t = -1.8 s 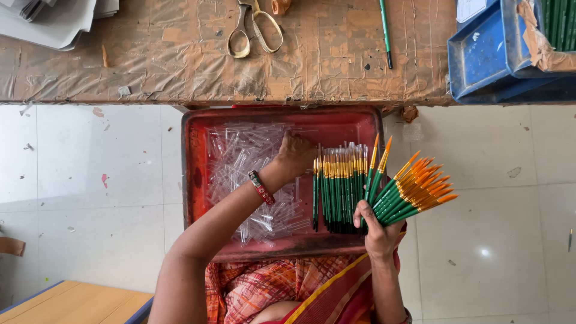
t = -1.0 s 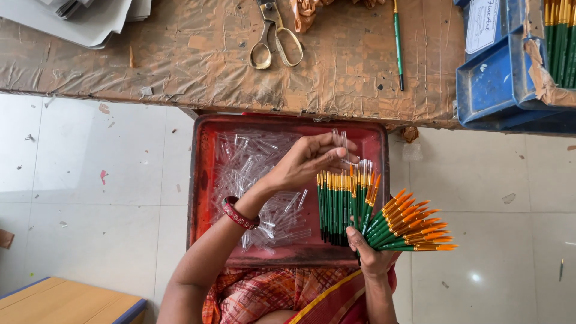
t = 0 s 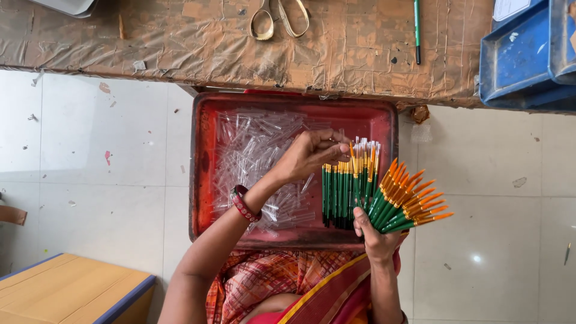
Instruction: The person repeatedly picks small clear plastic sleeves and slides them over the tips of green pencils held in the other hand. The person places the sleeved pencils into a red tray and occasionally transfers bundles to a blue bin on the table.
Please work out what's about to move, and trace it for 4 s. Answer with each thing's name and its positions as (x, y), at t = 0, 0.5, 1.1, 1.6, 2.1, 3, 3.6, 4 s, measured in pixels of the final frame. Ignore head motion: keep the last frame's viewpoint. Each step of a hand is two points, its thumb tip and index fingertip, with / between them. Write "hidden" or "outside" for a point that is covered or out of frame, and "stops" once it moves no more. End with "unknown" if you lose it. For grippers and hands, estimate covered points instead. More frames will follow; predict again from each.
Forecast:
bundle of green paintbrushes: (399, 206) (392, 212) (378, 188) (402, 206) (396, 212) (395, 212) (374, 184) (385, 178)
left hand: (344, 151)/(347, 147) (350, 157)/(351, 164) (301, 144)/(305, 144) (346, 144)/(351, 134) (355, 160)/(357, 157) (337, 137)/(351, 138) (312, 178)/(301, 169) (302, 179)/(303, 175)
right hand: (360, 210)/(365, 207) (351, 212)/(358, 208) (361, 196)/(366, 200) (355, 210)/(361, 204) (353, 210)/(356, 207) (353, 218)/(358, 210) (362, 190)/(370, 198) (350, 189)/(354, 187)

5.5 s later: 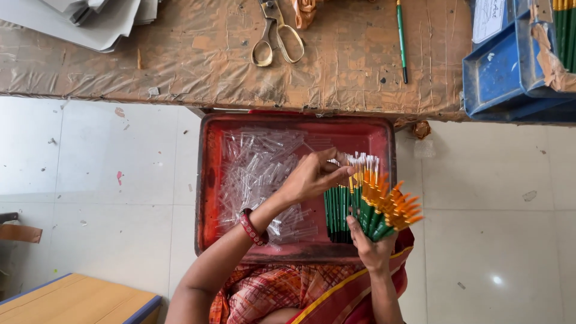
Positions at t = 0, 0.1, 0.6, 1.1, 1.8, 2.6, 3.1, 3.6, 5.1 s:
bundle of green paintbrushes: (384, 210) (365, 206) (399, 217) (374, 215) (388, 201) (401, 203) (401, 216) (404, 218) (369, 203)
left hand: (350, 170)/(346, 168) (345, 172)/(337, 171) (346, 166)/(355, 161) (348, 184)/(341, 183) (314, 148)/(317, 149) (337, 159)/(340, 159) (339, 157)/(348, 157) (329, 146)/(338, 147) (338, 174)/(338, 160)
right hand: (355, 216)/(359, 212) (351, 214)/(358, 222) (360, 223)/(365, 219) (352, 217)/(354, 216) (367, 206)/(374, 202) (359, 212)/(360, 207) (355, 223)/(358, 215) (357, 225)/(358, 217) (348, 213)/(359, 209)

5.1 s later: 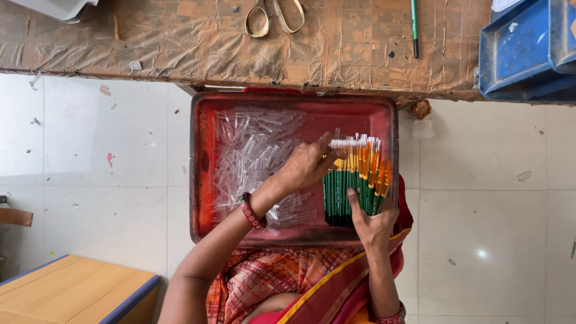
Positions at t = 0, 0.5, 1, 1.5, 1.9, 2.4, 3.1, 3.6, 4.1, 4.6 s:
bundle of green paintbrushes: (373, 185) (398, 188) (395, 204) (409, 180) (404, 200) (375, 194) (377, 175) (398, 195) (398, 210) (363, 193)
left hand: (340, 155)/(341, 139) (343, 152)/(350, 147) (339, 136)/(347, 141) (340, 158)/(347, 136) (346, 137)/(357, 140) (348, 161)/(342, 159) (291, 175)/(294, 175) (336, 163)/(338, 158) (332, 142)/(340, 140) (344, 163)/(344, 153)
right hand: (350, 195)/(362, 191) (362, 196)/(363, 192) (351, 210)/(353, 204) (378, 188)/(378, 198) (361, 207)/(364, 204) (355, 200)/(358, 201) (378, 187)/(387, 181) (358, 203)/(355, 199) (352, 213)/(375, 185) (365, 194)/(370, 202)

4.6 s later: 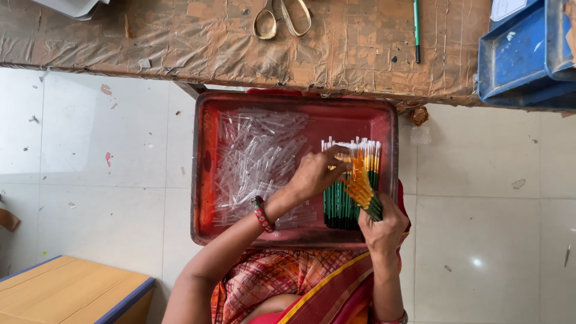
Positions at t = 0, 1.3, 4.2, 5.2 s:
bundle of green paintbrushes: (365, 195) (400, 185) hidden (414, 185)
left hand: (347, 165)/(348, 156) (344, 161)/(343, 158) (338, 135)/(336, 135) (298, 175)/(303, 168)
right hand: (367, 197)/(372, 205) (368, 191)/(365, 191) unknown

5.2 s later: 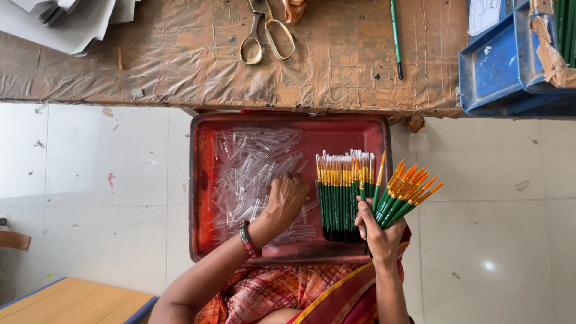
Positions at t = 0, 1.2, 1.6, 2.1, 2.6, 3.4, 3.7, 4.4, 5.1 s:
bundle of green paintbrushes: (399, 196) (373, 207) (399, 194) (393, 210) (401, 194) (363, 203) (382, 194) (370, 186) (389, 212)
left hand: (291, 195)/(295, 188) (339, 178)/(335, 175) (333, 178)/(334, 171) (329, 167)/(339, 168) (338, 188)/(337, 181) (332, 181)/(327, 181) (307, 182)/(307, 187) (297, 207)/(297, 209) (327, 167)/(334, 166)
right hand: (363, 204)/(360, 200) (352, 211)/(360, 209) (370, 205)/(368, 199) (355, 222)/(355, 217) (375, 208)/(372, 203) (355, 209)/(359, 210) (366, 205)/(367, 204) (349, 199)/(342, 198) (352, 226)/(349, 221)

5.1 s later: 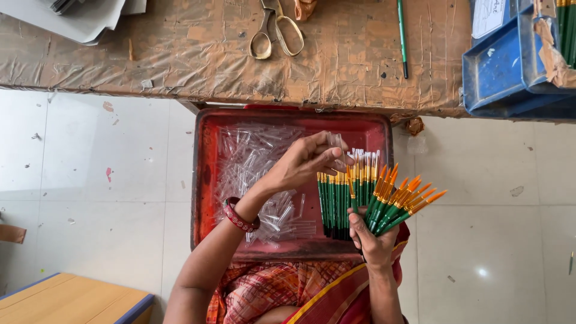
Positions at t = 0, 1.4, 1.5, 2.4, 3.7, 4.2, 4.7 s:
bundle of green paintbrushes: (393, 203) (392, 204) (381, 202) (391, 203) (385, 204) (390, 188) (379, 199)
left hand: (338, 153)/(344, 153) (342, 155)/(353, 156) (349, 167)/(352, 165) (346, 160)/(351, 167) (341, 154)/(349, 156) (302, 200)/(289, 198) (335, 153)/(343, 149)
right hand: (356, 215)/(352, 210) (355, 215)/(356, 209) (355, 209)/(357, 204) (354, 215)/(355, 205) (351, 212)/(354, 207) (370, 193)/(376, 193) (351, 211)/(348, 207)

